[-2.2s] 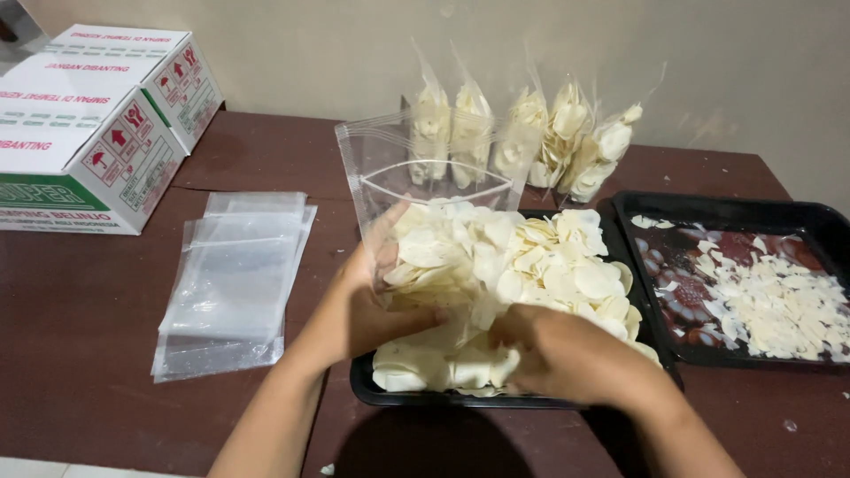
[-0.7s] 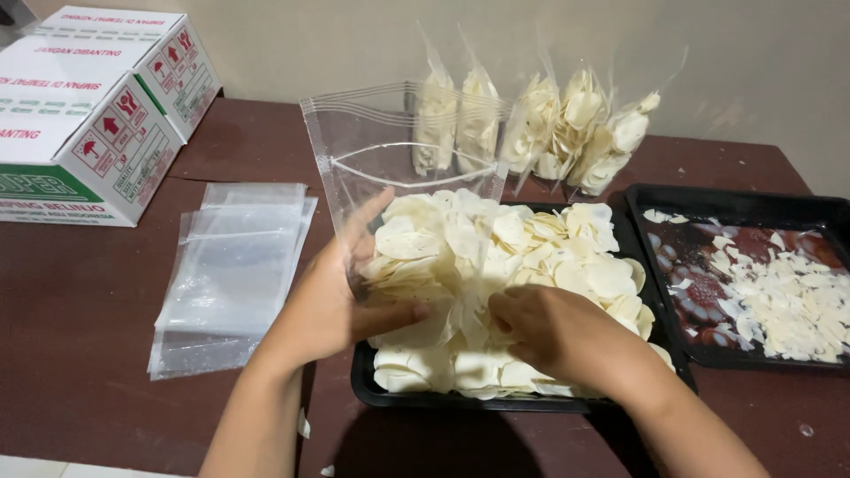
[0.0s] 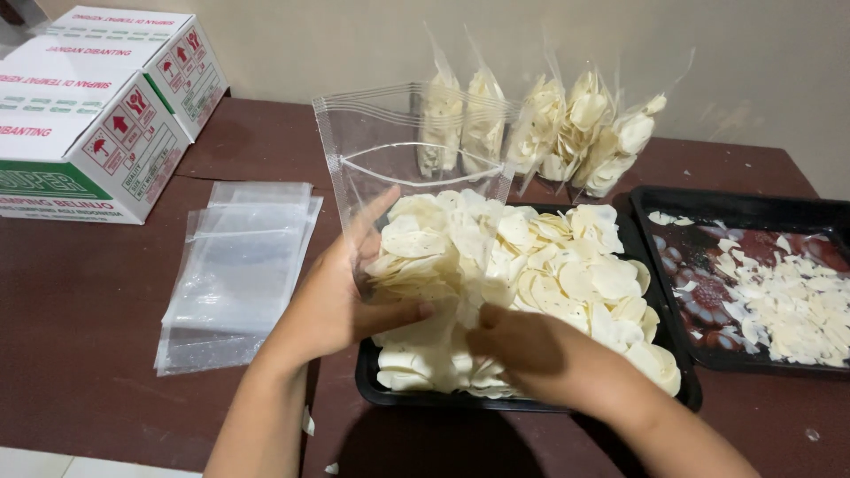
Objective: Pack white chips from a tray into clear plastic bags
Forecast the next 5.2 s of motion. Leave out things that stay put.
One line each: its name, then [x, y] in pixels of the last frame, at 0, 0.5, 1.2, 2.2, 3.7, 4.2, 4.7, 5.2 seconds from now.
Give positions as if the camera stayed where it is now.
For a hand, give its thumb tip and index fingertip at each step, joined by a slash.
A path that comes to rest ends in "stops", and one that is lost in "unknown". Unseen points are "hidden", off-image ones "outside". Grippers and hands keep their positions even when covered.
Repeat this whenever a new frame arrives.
clear zip bag being filled with chips: [420, 215] [429, 219] [460, 238] [542, 295] [493, 236] [447, 235] [446, 243] [451, 247]
left hand: [422, 317]/[397, 192] [428, 321]/[407, 200] [451, 325]/[413, 201] [498, 381]/[478, 261] [473, 308]/[406, 181] [453, 324]/[403, 192] [428, 334]/[400, 209] [436, 334]/[407, 214]
right hand: [496, 359]/[472, 358] [592, 362]/[557, 342] [660, 270]/[636, 230] [646, 261]/[652, 232] [509, 259]/[500, 191] [575, 212]/[565, 183] [492, 287]/[483, 273] [506, 273]/[490, 267]

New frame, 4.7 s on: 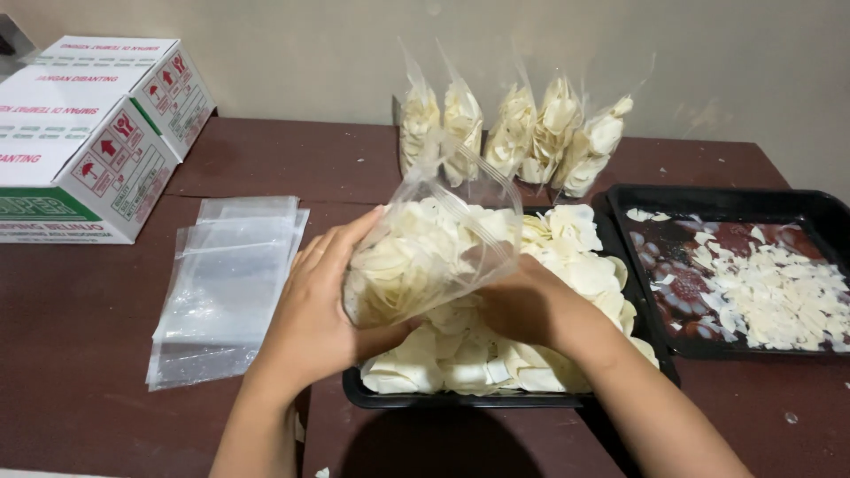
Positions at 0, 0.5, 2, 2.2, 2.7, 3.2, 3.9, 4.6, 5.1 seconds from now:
clear zip bag being filled with chips: [428, 246] [432, 249] [429, 244] [431, 250] [470, 258] [470, 257] [473, 257] [448, 250] [469, 244]
small stack of white chips: hidden hidden hidden [518, 267] [531, 206] [572, 215] [531, 216] hidden hidden
left hand: [414, 334]/[382, 214] [421, 333]/[390, 219] [409, 329]/[384, 216] [415, 331]/[386, 220] [458, 319]/[415, 221] [458, 317]/[417, 222] [462, 317]/[415, 220] [383, 247]/[402, 218] [422, 263]/[433, 222]
right hand: [478, 287]/[469, 274] [487, 272]/[471, 267] [428, 369]/[443, 373] [506, 286]/[488, 284] [548, 214]/[548, 218] [558, 221]/[572, 171] [554, 191]/[564, 176] [543, 212]/[576, 136] [502, 238]/[475, 173]

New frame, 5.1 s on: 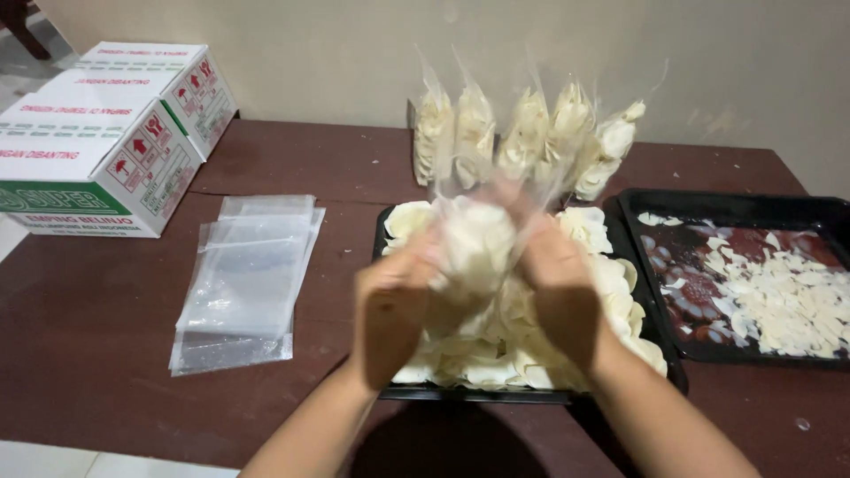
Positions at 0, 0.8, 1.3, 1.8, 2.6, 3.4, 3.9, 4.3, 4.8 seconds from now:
clear zip bag being filled with chips: [478, 246] [463, 246] [462, 239] [454, 259] [464, 253] [460, 279] [462, 242] [414, 239] [422, 265]
left hand: [431, 264]/[443, 224] [426, 254]/[439, 225] [471, 319]/[452, 231] [420, 277]/[441, 232] [386, 278]/[411, 185] [402, 257]/[425, 289] [445, 340]/[400, 185] [405, 329]/[376, 199] [400, 354]/[395, 215]
right hand: [511, 241]/[485, 176] [502, 237]/[470, 217] [531, 222]/[489, 196] [510, 244]/[478, 251] [528, 218]/[490, 207] [523, 234]/[489, 219] [541, 215]/[498, 220] [536, 244]/[533, 216] [537, 253]/[529, 241]

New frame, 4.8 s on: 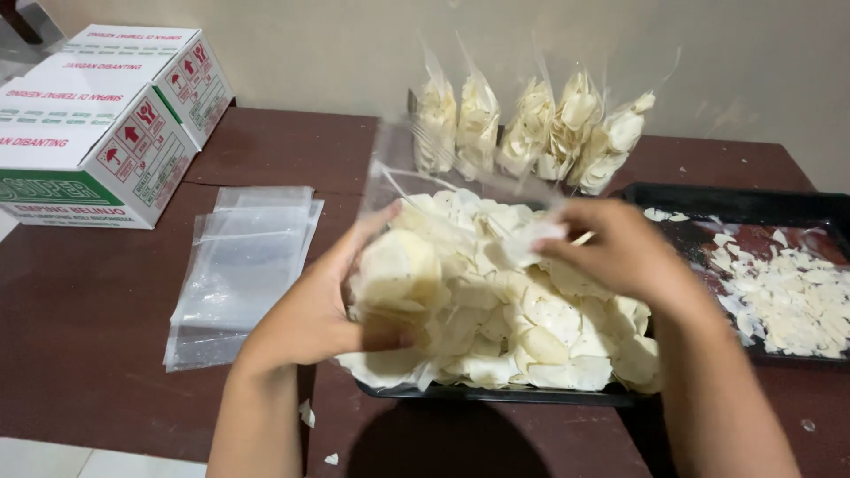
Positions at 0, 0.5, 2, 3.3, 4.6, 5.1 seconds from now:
clear zip bag being filled with chips: [428, 259] [451, 302] [467, 329] [427, 376] [383, 306] [416, 288]
small stack of white chips: [534, 243] [550, 265] [523, 339] hidden hidden hidden
left hand: [406, 348]/[401, 207] [422, 381]/[447, 249] [437, 399]/[455, 265] [346, 397]/[486, 299] [292, 379]/[425, 224] [373, 387]/[426, 207]
right hand: [544, 247]/[536, 234] [572, 268]/[555, 239] [570, 325]/[552, 328] [545, 311]/[528, 329] [576, 263]/[568, 257] [574, 284]/[570, 272]

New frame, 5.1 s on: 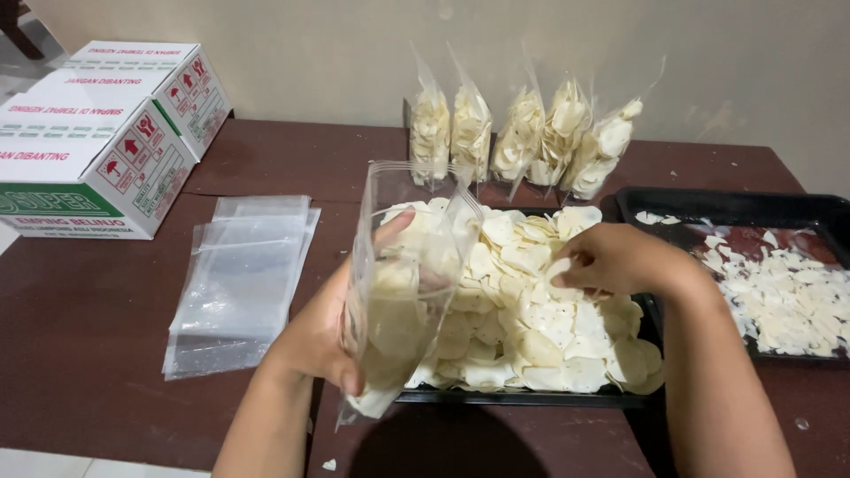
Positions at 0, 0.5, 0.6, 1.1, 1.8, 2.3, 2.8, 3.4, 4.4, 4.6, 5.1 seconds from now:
clear zip bag being filled with chips: [405, 292] [430, 271] [460, 276] [518, 301] [423, 287] [414, 288] [419, 283] [446, 270] [486, 263] [486, 270] [467, 281]
small stack of white chips: [563, 274] [598, 188] [663, 164] [551, 272] hidden hidden hidden hidden hidden hidden hidden
left hand: [362, 391]/[415, 212] [411, 292]/[382, 191] [473, 352]/[416, 207] [494, 386]/[470, 238] [426, 425]/[424, 213] [398, 409]/[414, 216] [406, 409]/[422, 216] [458, 375]/[414, 199] [520, 336]/[418, 212] [418, 273]/[424, 202] [430, 268]/[435, 257]
right hand: [565, 286]/[562, 274] [610, 194]/[601, 178] [666, 181]/[676, 139] [567, 283]/[552, 280] [605, 256]/[599, 245] [529, 307]/[531, 294] [502, 365]/[490, 352] [596, 218]/[600, 185] [528, 325]/[551, 233] [548, 263]/[564, 198] [515, 239]/[505, 232]

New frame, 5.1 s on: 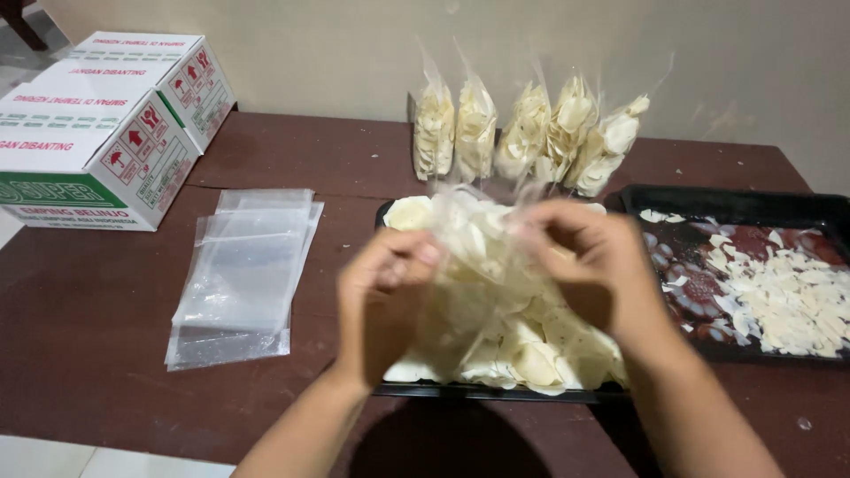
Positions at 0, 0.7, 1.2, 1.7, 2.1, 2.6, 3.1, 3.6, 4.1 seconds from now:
clear zip bag being filled with chips: [471, 279] [460, 259] [402, 276] [441, 299] [462, 324] [459, 292] [449, 262] [430, 246] [392, 243]
small stack of white chips: hidden hidden hidden [583, 178] [544, 265] hidden hidden hidden hidden
left hand: [434, 264]/[439, 253] [447, 348]/[438, 208] [345, 373]/[400, 240] [406, 368]/[438, 285] [432, 391]/[463, 309] [423, 360]/[457, 269] [454, 320]/[452, 233] [435, 334]/[429, 220] [400, 334]/[393, 218]
right hand: [520, 237]/[511, 230] [567, 200]/[547, 188] [430, 331]/[430, 324] [611, 189]/[615, 156] [576, 257]/[551, 239] [622, 191]/[590, 138] [514, 235]/[476, 227] [517, 224]/[477, 211] [449, 332]/[453, 330]

